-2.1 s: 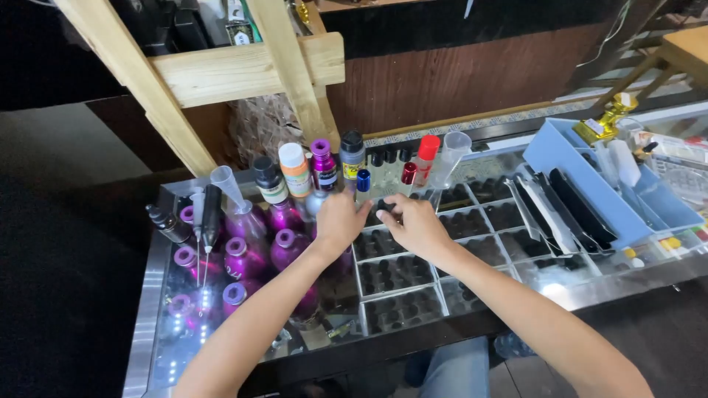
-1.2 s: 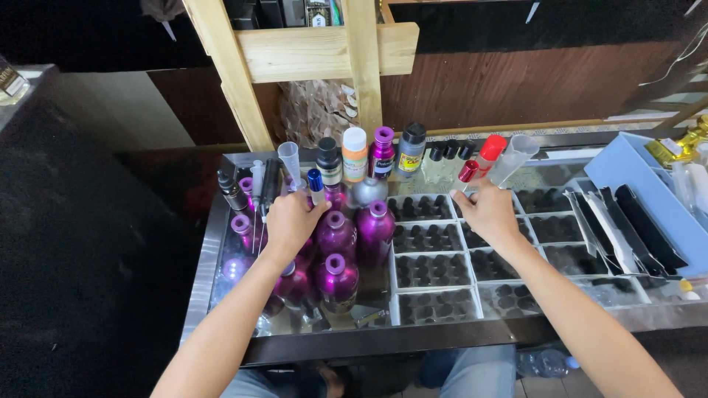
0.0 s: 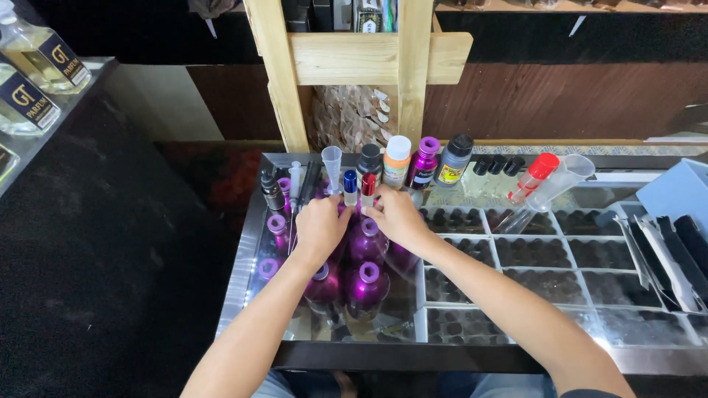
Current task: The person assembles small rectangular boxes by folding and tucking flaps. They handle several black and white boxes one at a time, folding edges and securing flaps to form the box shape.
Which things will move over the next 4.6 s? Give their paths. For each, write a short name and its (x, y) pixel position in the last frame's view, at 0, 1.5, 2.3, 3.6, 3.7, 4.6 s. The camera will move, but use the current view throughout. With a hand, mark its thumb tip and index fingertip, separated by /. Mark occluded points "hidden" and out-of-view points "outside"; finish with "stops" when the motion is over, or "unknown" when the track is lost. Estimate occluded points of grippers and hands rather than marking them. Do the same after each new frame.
stack of flat black and white boxes: (664, 263) (638, 253) (503, 234) (554, 249) stops
black cardboard box: hidden hidden hidden (408, 241) (408, 239) (417, 223)
left hand: (351, 210)/(342, 206) (647, 257)/(625, 258) (497, 244)/(494, 247) (414, 225)/(419, 227) (412, 227)/(420, 220) (436, 250)/(403, 187)
right hand: (364, 210)/(371, 201) (634, 270)/(649, 255) (518, 240)/(511, 221) (418, 226)/(422, 209) (417, 224)/(419, 213) (438, 218)/(431, 196)

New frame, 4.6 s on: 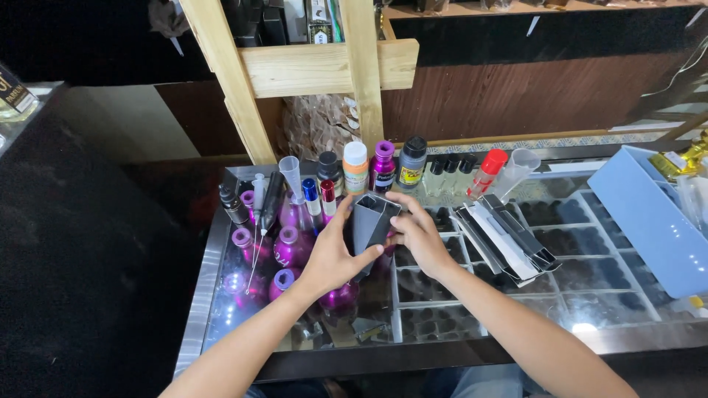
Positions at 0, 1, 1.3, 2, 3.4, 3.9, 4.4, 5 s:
black cardboard box: (373, 224) (368, 234) (363, 233) (377, 227) (366, 232) (373, 243) stops
clear perfume bottle with black cap: (434, 177) (434, 177) (434, 177) (434, 177) (434, 177) (434, 177) (433, 176) (417, 207)
left hand: (389, 249)/(355, 190) (367, 254)/(368, 206) (366, 252)/(362, 203) (378, 239)/(367, 215) (386, 248)/(368, 200) (390, 257)/(381, 231) (384, 261)/(379, 232) (384, 258)/(376, 226)
right hand: (395, 218)/(388, 197) (385, 218)/(385, 212) (374, 230)/(373, 216) (404, 211)/(386, 215) (383, 228)/(378, 205) (396, 206)/(401, 189) (426, 192)/(444, 158) (427, 196)/(421, 176)

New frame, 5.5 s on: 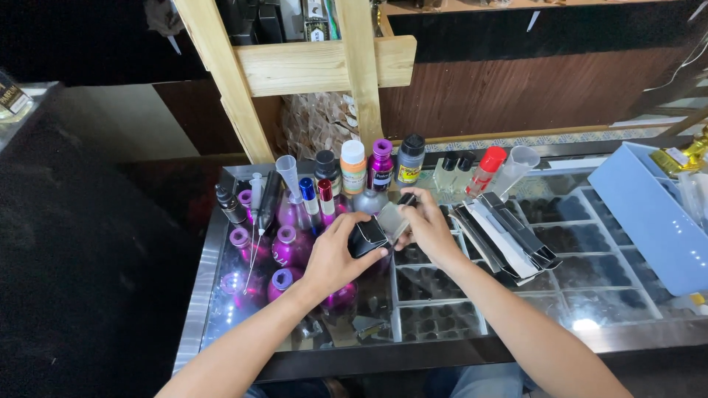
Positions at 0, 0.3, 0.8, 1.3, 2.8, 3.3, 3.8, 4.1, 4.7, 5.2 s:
black cardboard box: (367, 237) (370, 231) (366, 228) (369, 222) (374, 228) (374, 230) (368, 225) (361, 205) (349, 195) (348, 196)
left hand: (383, 252)/(370, 217) (387, 259)/(357, 194) (379, 255)/(369, 207) (374, 241)/(363, 213) (378, 238)/(379, 221) (381, 247)/(369, 222) (358, 229)/(362, 219) (375, 263)/(350, 271) (375, 270)/(354, 274) (389, 255)/(390, 249)
right hand: (402, 208)/(402, 193) (387, 217)/(396, 193) (394, 222)/(377, 205) (389, 235)/(382, 188) (388, 220)/(381, 212) (386, 249)/(384, 217) (377, 234)/(374, 216) (362, 214)/(365, 195) (351, 207)/(353, 179) (406, 239)/(411, 237)

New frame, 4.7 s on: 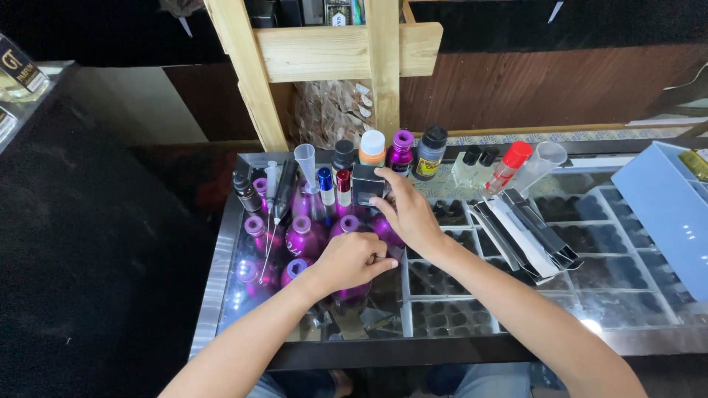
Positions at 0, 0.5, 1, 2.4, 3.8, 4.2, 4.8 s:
black cardboard box: hidden hidden (564, 226) (512, 240) (407, 238) (391, 240) (381, 222)
left hand: (393, 263)/(372, 267) (408, 248)/(409, 242) (526, 225)/(541, 222) (513, 268)/(525, 247) (389, 248)/(374, 199) (390, 245)/(388, 210) (382, 250)/(379, 196)
right hand: (371, 198)/(375, 170) (425, 233)/(430, 231) (431, 219)/(441, 207) (437, 231)/(440, 203) (409, 216)/(408, 193) (394, 228)/(390, 206) (416, 215)/(409, 196)

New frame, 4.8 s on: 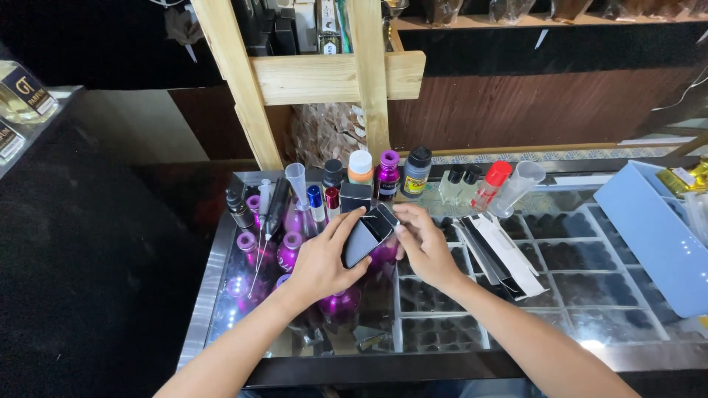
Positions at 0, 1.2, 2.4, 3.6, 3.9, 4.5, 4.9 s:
black cardboard box: (367, 235) (366, 249) (375, 250) (372, 251) (372, 255) (375, 255) (378, 253)
clear perfume bottle with black cap: (451, 187) (451, 187) (451, 187) (451, 187) (451, 187) (447, 189) (429, 200)
left hand: (368, 262)/(365, 210) (375, 264)/(370, 222) (371, 270)/(346, 261) (381, 275)/(370, 226) (378, 271)/(372, 237) stops
right hand: (401, 229)/(395, 210) (382, 245)/(381, 232) (384, 269)/(379, 228) (388, 268)/(380, 223) (418, 214)/(431, 185) (431, 205)/(450, 178) (430, 206)/(441, 187)

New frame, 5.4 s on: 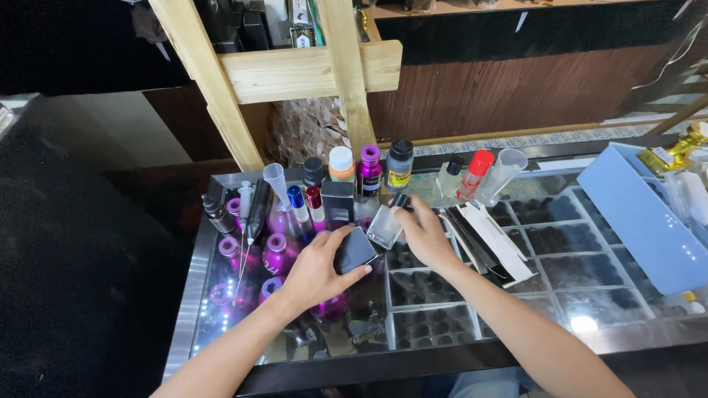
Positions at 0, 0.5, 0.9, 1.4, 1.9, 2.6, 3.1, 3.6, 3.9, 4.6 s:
black cardboard box: (355, 251) (363, 248) (360, 236) (361, 235) (360, 236) (358, 235) (365, 237) (362, 245) stops
left hand: (366, 270)/(354, 230) (361, 259)/(354, 217) (362, 265)/(358, 242) (364, 260)/(360, 239) (363, 261)/(360, 236) (363, 260)/(359, 240) (344, 251)/(338, 235) (352, 246)/(356, 239) (352, 246)/(343, 236) (355, 247)/(353, 240)
right hand: (394, 210)/(390, 206) (388, 220)/(382, 194) (365, 240)/(357, 217) (378, 241)/(370, 217) (375, 237)/(392, 241) (362, 247)/(358, 238) (400, 223)/(382, 195) (376, 235)/(369, 224) (373, 237)/(368, 229) (366, 259)/(368, 237)

